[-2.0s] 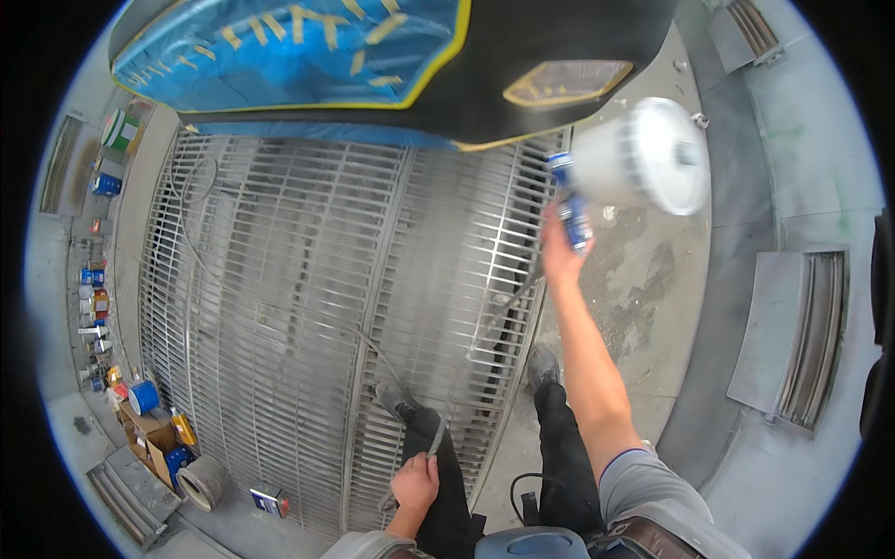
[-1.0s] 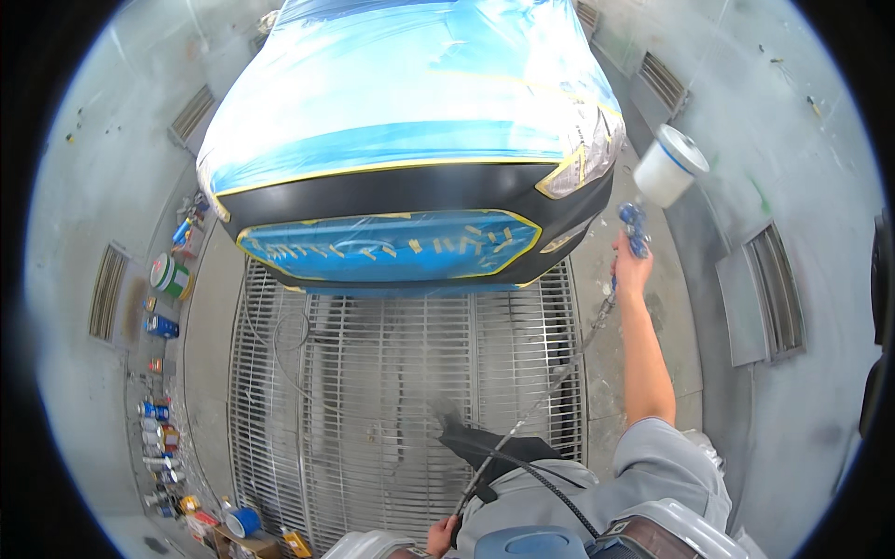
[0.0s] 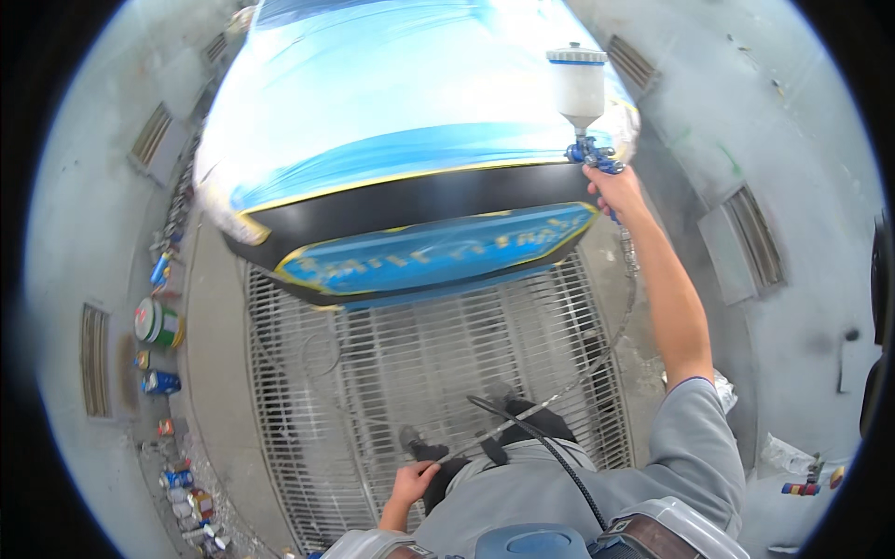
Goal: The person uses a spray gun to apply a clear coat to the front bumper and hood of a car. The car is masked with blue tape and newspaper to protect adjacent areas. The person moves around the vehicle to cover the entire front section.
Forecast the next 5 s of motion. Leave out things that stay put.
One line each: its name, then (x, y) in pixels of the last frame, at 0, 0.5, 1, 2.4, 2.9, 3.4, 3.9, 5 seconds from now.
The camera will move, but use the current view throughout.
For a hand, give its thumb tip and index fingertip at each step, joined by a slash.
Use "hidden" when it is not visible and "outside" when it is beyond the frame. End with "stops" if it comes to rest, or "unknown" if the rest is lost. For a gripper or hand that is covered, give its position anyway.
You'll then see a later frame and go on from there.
blue spray gun with white cup: (582, 123) (277, 151) (260, 205) (613, 250) (350, 287) (301, 329) (479, 308) (530, 321)
gray air hose: (538, 407) (434, 424) (426, 435) (499, 420) (431, 441) (410, 440) (446, 423) (442, 400)
left hand: (438, 467)/(433, 463) (367, 511)/(370, 509) (361, 512)/(363, 509) (436, 488)/(431, 488) (395, 498)/(394, 499) (374, 477)/(369, 476) (392, 427)/(385, 425) (392, 435)/(389, 433)
right hand: (585, 169)/(592, 177) (290, 199)/(308, 201) (275, 252)/(290, 259) (584, 279)/(582, 281) (373, 315)/(374, 299) (335, 351)/(332, 336) (466, 331)/(467, 332) (508, 325)/(507, 318)

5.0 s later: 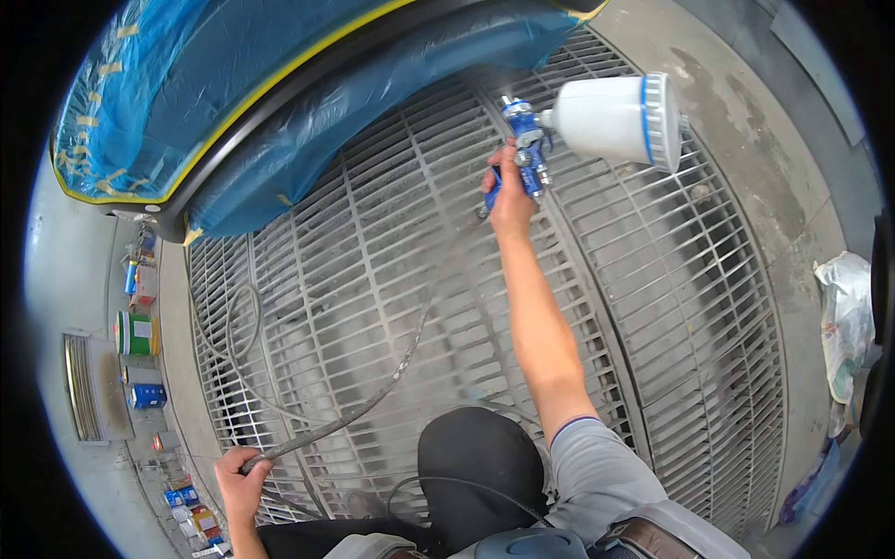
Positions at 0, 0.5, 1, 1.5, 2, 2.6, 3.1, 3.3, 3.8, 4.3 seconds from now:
blue spray gun with white cup: (566, 129) (322, 221) (177, 280) (100, 300) (154, 304) (154, 309) (135, 278) (137, 277) (132, 327) (110, 326)
gray air hose: (397, 377) (316, 427) (250, 437) (294, 514) (178, 448) (171, 421) (161, 399) (164, 399) (171, 401) (173, 390)
left hand: (265, 465)/(258, 459) (240, 504)/(231, 498) (239, 476)/(232, 472) outside (130, 475)/(127, 468) (145, 440)/(146, 436) (139, 424)/(141, 420) stops
right hand: (507, 148)/(505, 139) (300, 263)/(305, 254) (197, 316)/(194, 298) (110, 350)/(115, 348) (151, 334)/(154, 340) (156, 323)/(161, 328) (133, 299)/(136, 297) (139, 300)/(142, 301) (143, 327)/(146, 329) (122, 313)/(130, 312)

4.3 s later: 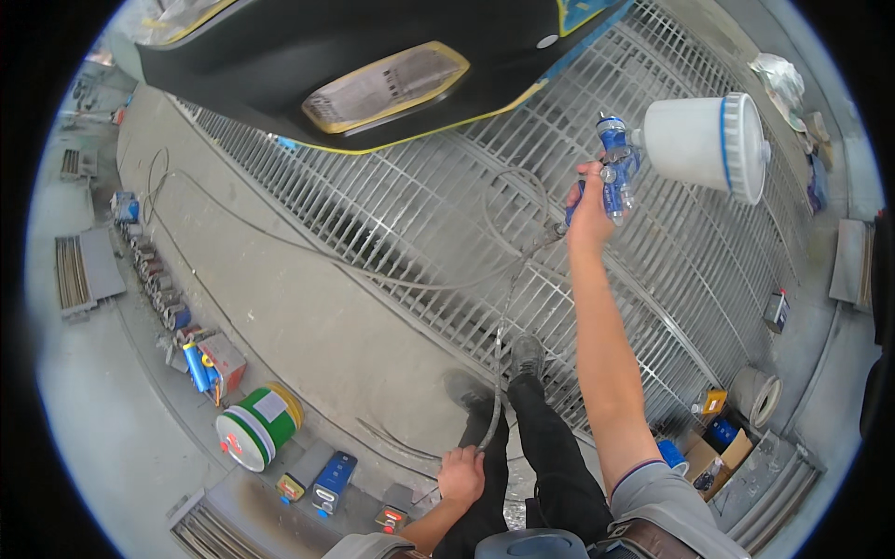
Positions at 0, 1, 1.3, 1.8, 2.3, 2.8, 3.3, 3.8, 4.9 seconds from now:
blue spray gun with white cup: (653, 147) (539, 143) (696, 127) (210, 138) hidden hidden hidden (64, 217) (200, 254)
gray air hose: (499, 349) (520, 371) (533, 391) (398, 459) (440, 516) (445, 491) (270, 423) (187, 343) (163, 287)
left hand: (483, 456)/(474, 451) (482, 473)/(473, 466) (447, 474)/(440, 465) (318, 490)/(310, 477) (272, 480)/(266, 463) (232, 442)/(225, 421) (185, 387)/(185, 372) (137, 334)/(136, 327) (106, 267)/(108, 258)
right hand: (585, 164)/(581, 162) (497, 206)/(502, 198) (642, 176)/(645, 177) (222, 225)/(243, 185) outside/(691, 1) unknown

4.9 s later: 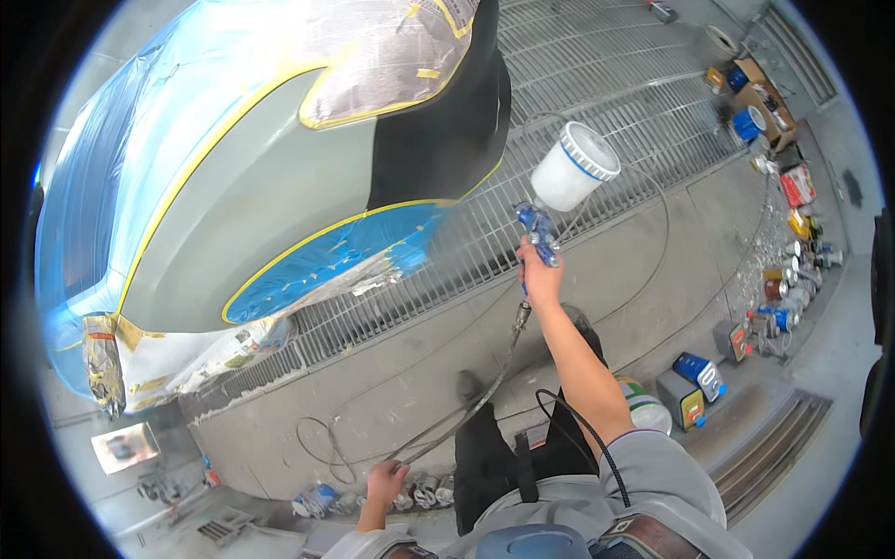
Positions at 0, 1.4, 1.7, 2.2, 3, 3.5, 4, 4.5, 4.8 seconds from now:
blue spray gun with white cup: (554, 198) (437, 307) (496, 263) (456, 298) (426, 285) (623, 194) (565, 225) (603, 88) (594, 75)
gray air hose: (482, 398) (406, 419) (398, 398) (430, 431) (517, 408) (602, 354) (658, 305) (658, 208) (649, 198)
left hand: (406, 468)/(397, 465) (380, 463)/(374, 464) (378, 462)/(374, 463) (400, 458)/(396, 454) (454, 436)/(451, 426) (573, 401)/(563, 397) (644, 331)/(633, 334) (660, 249)/(652, 256) (672, 234)/(665, 243)
right hand: (523, 239)/(522, 246) (420, 302)/(417, 303) (462, 277)/(460, 274) (460, 322)/(463, 309) (493, 314)/(478, 279) (609, 226)/(610, 212) (599, 234)/(590, 217) (605, 110)/(604, 106) (595, 95)/(594, 94)

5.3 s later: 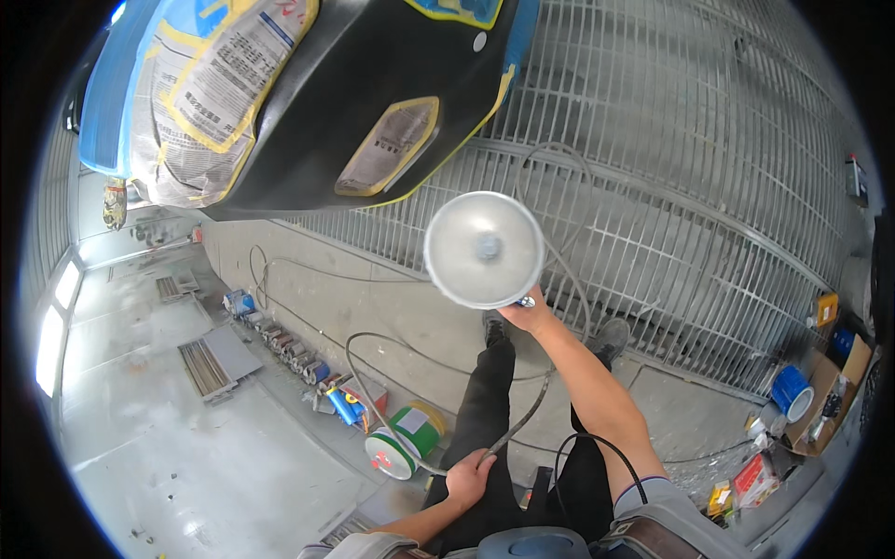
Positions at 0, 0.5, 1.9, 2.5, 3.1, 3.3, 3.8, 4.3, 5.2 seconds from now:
blue spray gun with white cup: (489, 263) (610, 149) hidden hidden hidden hidden hidden hidden hidden
gray air hose: (534, 405) (588, 394) (750, 108) hidden hidden hidden hidden outside hidden
left hand: (493, 457)/(488, 452) (513, 456)/(508, 446) (612, 329)/(590, 336) (727, 53)/(719, 85) unknown
right hand: (482, 294)/(483, 277) (589, 219)/(599, 211) unknown

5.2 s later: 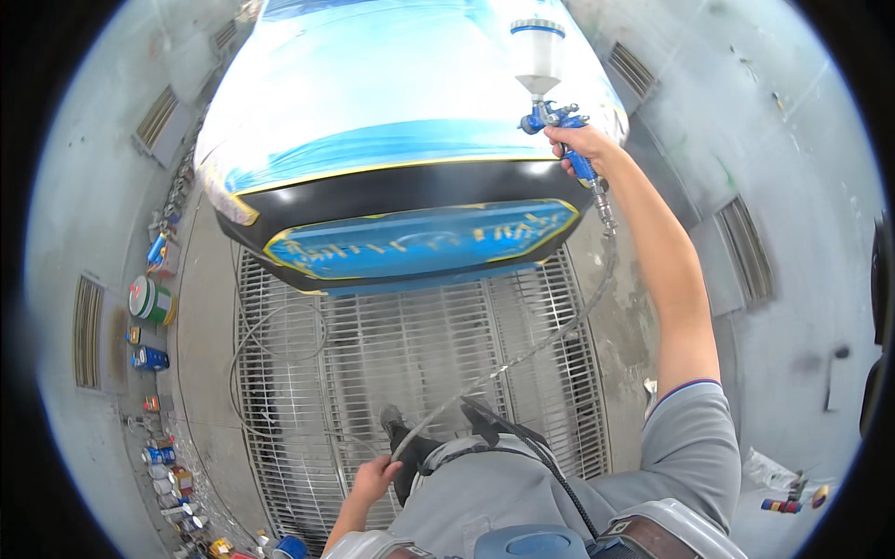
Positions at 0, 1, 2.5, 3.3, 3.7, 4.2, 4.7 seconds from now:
blue spray gun with white cup: (538, 95) (542, 310) (469, 363) (624, 286) (630, 242) (627, 257) (699, 179)
gray air hose: (506, 368) (465, 426) (456, 438) (562, 366) (584, 342) (598, 345) (656, 305)
left hand: (399, 464)/(391, 469) (424, 497)/(417, 503) (444, 487)/(441, 487) (554, 412)/(542, 410) (580, 388)/(571, 386) (617, 398)/(605, 400) (650, 392)/(637, 389)
right hand: (543, 131)/(554, 143) (525, 333)/(527, 336) (483, 369)/(485, 356) (616, 298)/(618, 295) (628, 260)/(628, 260) (626, 272)/(624, 272) (698, 204)/(700, 210)

